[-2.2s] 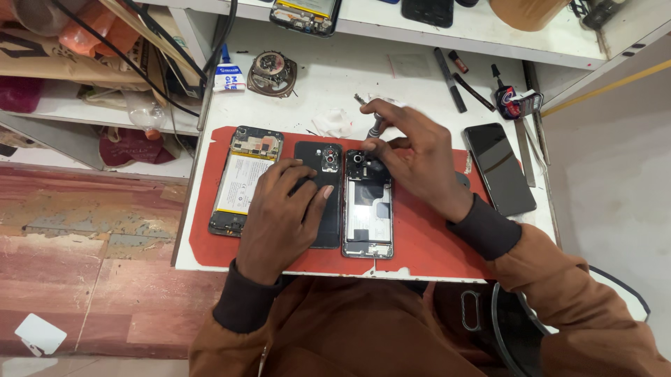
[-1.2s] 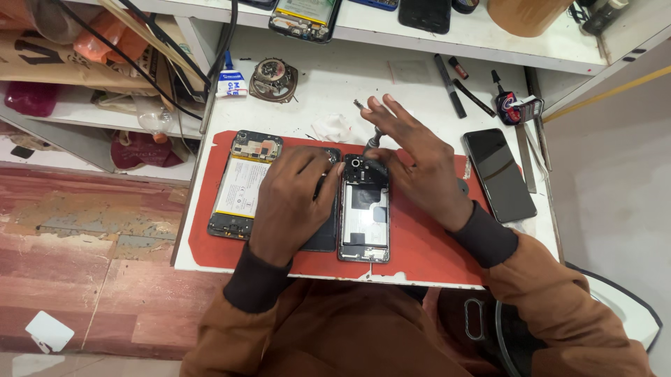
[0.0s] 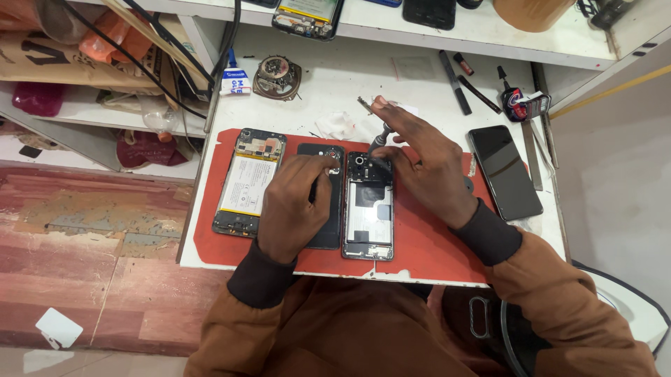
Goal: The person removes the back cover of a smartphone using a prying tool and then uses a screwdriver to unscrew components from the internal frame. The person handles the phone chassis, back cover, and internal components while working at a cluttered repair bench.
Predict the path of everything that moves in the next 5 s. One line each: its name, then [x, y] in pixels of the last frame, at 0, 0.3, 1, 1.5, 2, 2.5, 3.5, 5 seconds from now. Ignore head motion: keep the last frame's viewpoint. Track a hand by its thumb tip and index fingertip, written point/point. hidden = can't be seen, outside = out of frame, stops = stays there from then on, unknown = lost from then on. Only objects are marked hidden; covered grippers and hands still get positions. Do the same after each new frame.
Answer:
small grey precision screwdriver: [382, 137] [380, 138] [377, 143] [383, 127] [383, 127] [382, 126] [371, 127] [371, 130]
left hand: [324, 171]/[332, 163] [324, 173]/[332, 165] [350, 185]/[343, 165] [335, 174]/[326, 181] [323, 194]/[315, 201] [335, 188]/[315, 202] [325, 180]/[318, 184] [326, 177]/[317, 187]
right hand: [381, 148]/[377, 105] [385, 147]/[375, 110] [374, 157]/[391, 100] [378, 138]/[393, 87] [379, 139]/[389, 88] [378, 139]/[385, 90] [384, 124]/[365, 88] [399, 133]/[369, 93]

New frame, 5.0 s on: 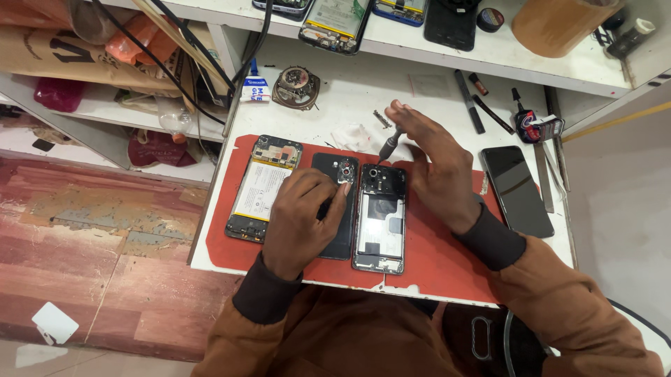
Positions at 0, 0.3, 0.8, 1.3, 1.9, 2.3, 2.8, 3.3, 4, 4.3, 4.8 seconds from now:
small grey precision screwdriver: [391, 143] [393, 142] [397, 139] [397, 142] [396, 140] [405, 133] [404, 133] [399, 133] [384, 137] stops
left hand: [345, 187]/[335, 196] [347, 188]/[337, 195] [348, 190]/[338, 194] [349, 190]/[345, 177] [357, 196]/[349, 178] [356, 195]/[349, 182] [357, 194]/[350, 180] [345, 192]/[342, 191] [341, 201]/[325, 218] stops
right hand: [418, 148]/[393, 108] [415, 148]/[393, 109] [395, 149]/[397, 105] [410, 141]/[397, 106] [396, 149]/[405, 102] [404, 143]/[413, 94] [405, 138]/[419, 89] [396, 142]/[412, 93] [372, 150]/[373, 120] [398, 144]/[376, 117] [389, 148]/[376, 121]

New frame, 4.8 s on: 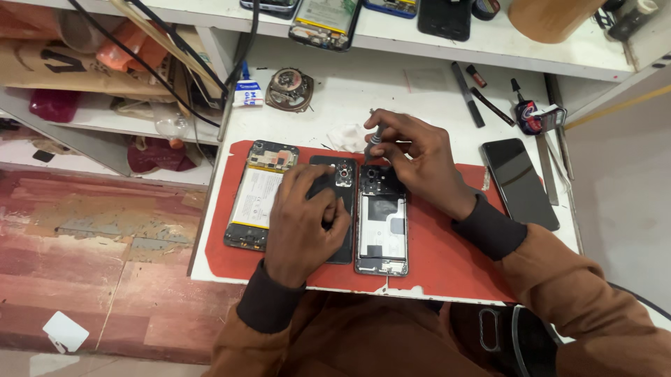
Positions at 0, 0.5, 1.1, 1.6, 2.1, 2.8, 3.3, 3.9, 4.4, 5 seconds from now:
small grey precision screwdriver: [374, 139] [369, 150] [377, 145] [380, 143] [377, 145] [379, 139] [377, 145] [380, 144] [379, 148] [368, 159]
left hand: [339, 204]/[322, 218] [338, 199]/[320, 218] [329, 178]/[324, 176] [331, 183]/[326, 175] [335, 186]/[329, 179] [339, 189]/[334, 182] [345, 194]/[339, 187] [339, 197]/[323, 214] [342, 192]/[325, 210] [341, 191]/[328, 198]
right hand: [383, 146]/[368, 119] [388, 152]/[357, 128] [404, 146]/[375, 110] [389, 150]/[381, 107] [404, 149]/[380, 108] [378, 148]/[382, 100] [376, 155]/[386, 102] [372, 160]/[375, 112] [366, 163]/[367, 131] [365, 168]/[356, 141]

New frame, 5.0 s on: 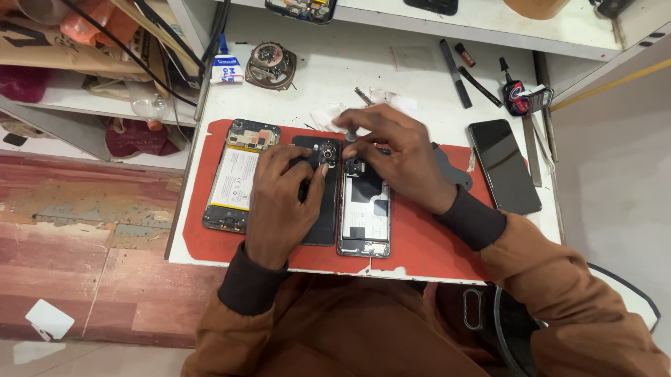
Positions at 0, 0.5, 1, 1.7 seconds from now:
right hand: [347, 147]/[337, 119] [367, 142]/[339, 117] [376, 138]/[341, 106] [376, 137]/[351, 101]

